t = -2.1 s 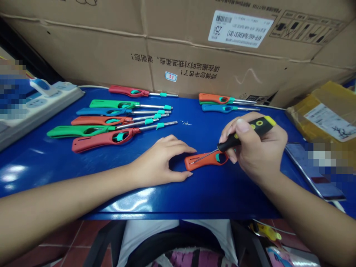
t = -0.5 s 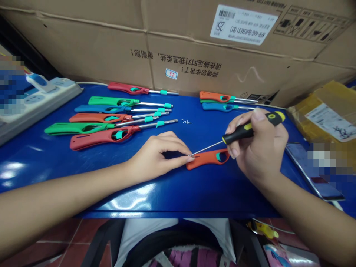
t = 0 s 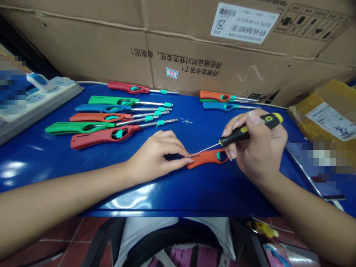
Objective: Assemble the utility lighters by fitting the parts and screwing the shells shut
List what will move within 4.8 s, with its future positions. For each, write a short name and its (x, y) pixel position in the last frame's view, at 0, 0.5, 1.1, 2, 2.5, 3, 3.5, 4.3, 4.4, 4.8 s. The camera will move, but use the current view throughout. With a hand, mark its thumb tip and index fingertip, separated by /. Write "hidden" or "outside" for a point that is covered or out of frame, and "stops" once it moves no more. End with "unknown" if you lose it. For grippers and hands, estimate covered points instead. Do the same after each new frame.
black and yellow screwdriver: (244, 132) (235, 133) (235, 131) (244, 132) (248, 131) (249, 131) (236, 137) (228, 137) (231, 138) (232, 144)
left hand: (192, 160)/(192, 161) (186, 155)/(182, 156) (191, 157)/(189, 156) (193, 168)/(198, 156) (191, 159)/(195, 160) (194, 171)/(200, 159) stops
right hand: (244, 114)/(236, 129) (224, 128)/(225, 135) (222, 140)/(224, 124) (229, 137)/(234, 117) (238, 133)/(246, 116) (234, 137)/(243, 109) (219, 147)/(227, 120) (218, 143)/(227, 117) (217, 141)/(226, 117) (229, 141)/(226, 123)

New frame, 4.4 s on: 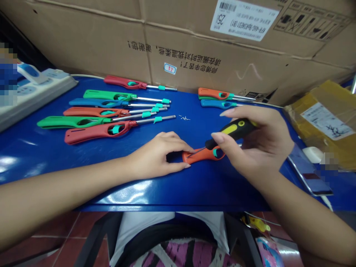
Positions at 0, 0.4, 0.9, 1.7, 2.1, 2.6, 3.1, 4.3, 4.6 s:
black and yellow screwdriver: (228, 133) (229, 139) (228, 133) (227, 134) (229, 134) (231, 135) (234, 139) stops
right hand: (214, 136)/(223, 112) (225, 137)/(223, 119) (241, 135)/(226, 101) (229, 139)/(222, 109) (234, 135)/(226, 110) (229, 139)/(226, 115) (226, 141)/(221, 119) (237, 147)/(228, 113) (229, 147)/(224, 122)

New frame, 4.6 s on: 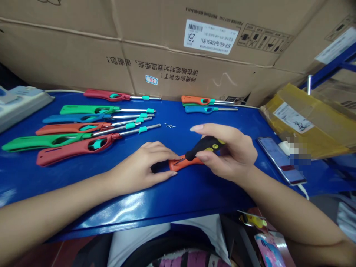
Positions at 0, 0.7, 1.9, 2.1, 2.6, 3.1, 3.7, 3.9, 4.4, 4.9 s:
black and yellow screwdriver: (204, 147) (200, 142) (199, 145) (198, 141) (198, 148) (196, 142) (195, 149) (192, 146) stops
right hand: (201, 154)/(192, 132) (206, 146)/(190, 121) (194, 150)/(191, 127) (208, 141)/(195, 114) (195, 157)/(190, 130) (204, 147)/(194, 117) (194, 159)/(183, 137) (201, 152)/(185, 126) (193, 158)/(185, 136) (189, 158)/(185, 135)

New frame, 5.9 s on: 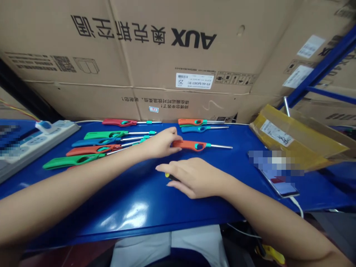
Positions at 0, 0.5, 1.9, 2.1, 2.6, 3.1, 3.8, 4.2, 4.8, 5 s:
black and yellow screwdriver: (172, 177) (179, 166) (186, 153) (187, 152) (189, 149) (187, 149) (184, 151) stops
orange utility lighter: (191, 145) (194, 126) stops
red utility lighter body: (101, 165) (101, 165) (101, 165) (103, 168) (123, 189) (164, 172) (163, 171) (164, 173) (163, 166) (163, 166)
red lighter shell cover: hidden hidden hidden hidden hidden hidden (166, 167) (167, 163) (171, 187) (177, 198)
clear lighter fuel tank: hidden hidden hidden hidden hidden hidden hidden (162, 172) (159, 166) (159, 165)
metal lighter barrel with wires: hidden hidden (143, 150) (145, 152) (169, 174) hidden hidden hidden hidden hidden
teal lighter trigger: hidden hidden hidden hidden hidden (172, 172) (178, 169) (177, 174) (176, 167) (177, 166)
left hand: (180, 148)/(181, 145) (189, 129)/(187, 123) (106, 167)/(113, 159) (108, 170)/(116, 164) (131, 193)/(142, 184) (164, 183)/(168, 164) (164, 173)/(167, 164) (162, 166)/(166, 157) (162, 173)/(159, 164) (160, 173)/(160, 165)
right hand: (171, 183)/(161, 169) (179, 169)/(177, 167) (191, 157)/(186, 154) (191, 156)/(188, 152) (187, 152)/(182, 147) (182, 181)/(176, 163) (176, 175)/(176, 169) (182, 160)/(177, 160) (190, 170)/(184, 176) (188, 175)/(191, 179)

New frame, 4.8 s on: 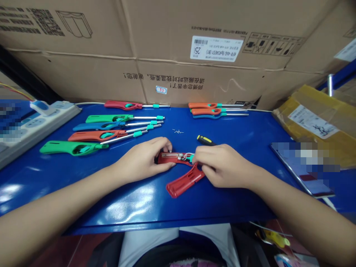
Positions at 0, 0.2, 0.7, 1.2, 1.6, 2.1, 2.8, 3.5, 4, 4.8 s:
red utility lighter body: (177, 158) (177, 157) (177, 156) (176, 157) (177, 157) (177, 158) (180, 150) (178, 145) stops
red lighter shell cover: (185, 182) (193, 194) (181, 177) (184, 168) stops
clear lighter fuel tank: (170, 156) (169, 154) (170, 155) (173, 154) (175, 160) (175, 171) (175, 171) (176, 170) (175, 166) (175, 161)
left hand: (172, 163)/(169, 153) (170, 163)/(170, 154) (173, 160)/(170, 155) (174, 157)/(181, 153) (171, 161)/(179, 159) (172, 168)/(181, 161) (176, 166)/(181, 154) (174, 175)/(173, 176) (173, 170)/(173, 172) (172, 165)/(171, 167)
right hand: (206, 162)/(198, 168) (203, 167)/(206, 172) (199, 167)/(204, 170) (191, 156)/(187, 152) (198, 155)/(193, 162) (194, 161)/(196, 158) (196, 161)/(201, 159) (202, 155)/(203, 156) (214, 159)/(211, 158) (212, 165)/(217, 165)

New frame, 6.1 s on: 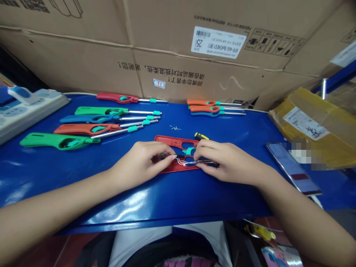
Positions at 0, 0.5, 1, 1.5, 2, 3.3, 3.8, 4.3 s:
metal lighter barrel with wires: (206, 162) (201, 160) (197, 161) (212, 163) (212, 163) (208, 166) stops
teal lighter trigger: (189, 151) (189, 151) (189, 151) (189, 151) (189, 151) (189, 151) (188, 152) (198, 152)
right hand: (202, 165)/(198, 165) (202, 163)/(191, 161) (200, 163)/(197, 163) (208, 167)/(203, 165) (209, 162)/(212, 167) (199, 170)/(198, 174) (200, 152)/(190, 150) (201, 154)/(195, 154)

